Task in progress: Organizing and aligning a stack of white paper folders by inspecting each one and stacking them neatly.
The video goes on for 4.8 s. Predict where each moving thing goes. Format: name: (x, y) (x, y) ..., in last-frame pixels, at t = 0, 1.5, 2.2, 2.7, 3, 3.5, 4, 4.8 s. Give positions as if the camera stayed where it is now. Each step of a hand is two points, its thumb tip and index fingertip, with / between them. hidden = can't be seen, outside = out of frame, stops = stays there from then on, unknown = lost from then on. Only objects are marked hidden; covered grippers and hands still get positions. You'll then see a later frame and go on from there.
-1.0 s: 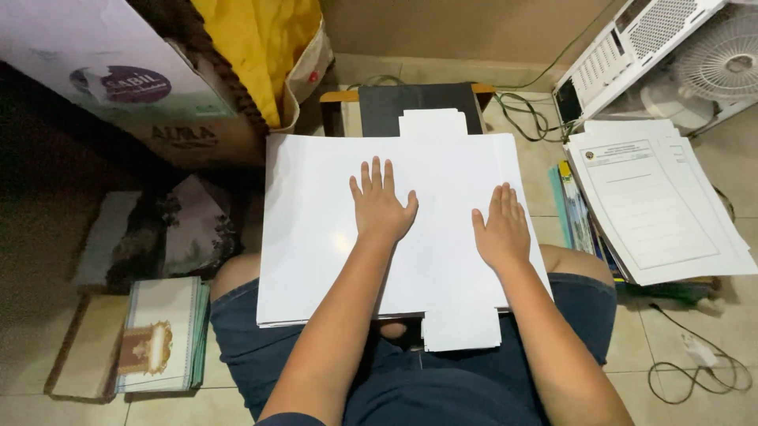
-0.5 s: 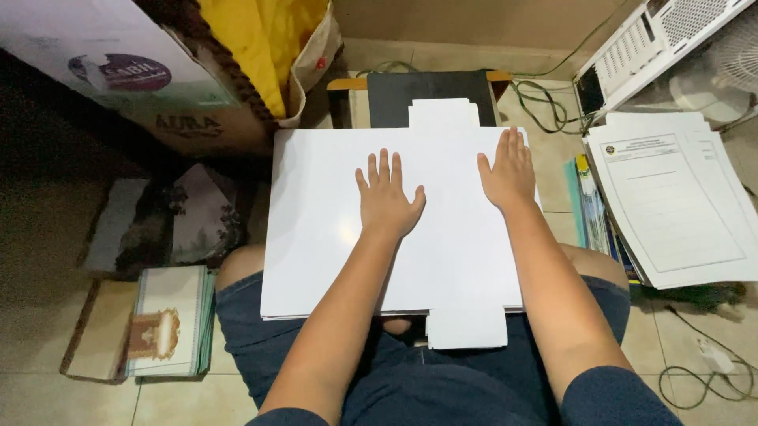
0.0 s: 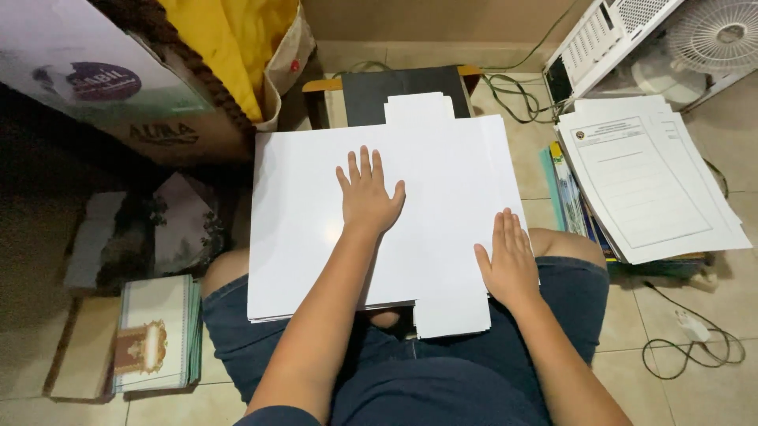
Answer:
left hand: (401, 181)/(375, 156) (392, 148)/(376, 126) (361, 211)/(349, 188) (360, 211)/(348, 189) (361, 214)/(348, 191) (374, 211)/(347, 191) (394, 156)/(379, 136) (389, 188)/(380, 165)
right hand: (478, 243)/(500, 216) (461, 205)/(487, 185) (389, 235)/(396, 204) (364, 185)/(369, 159) (375, 237)/(375, 206) (450, 183)/(467, 162) (462, 206)/(479, 183) (456, 166)/(473, 144)

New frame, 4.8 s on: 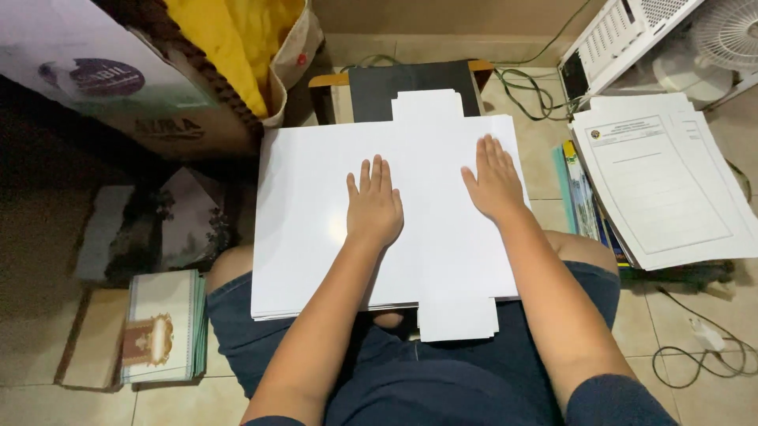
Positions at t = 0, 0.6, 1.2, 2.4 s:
left hand: (393, 190)/(384, 166) (395, 193)/(383, 166) (396, 190)/(384, 164) (423, 189)/(416, 163)
right hand: (464, 167)/(482, 143) (487, 253)/(497, 221) (467, 147)/(485, 125) (447, 176)/(467, 154)

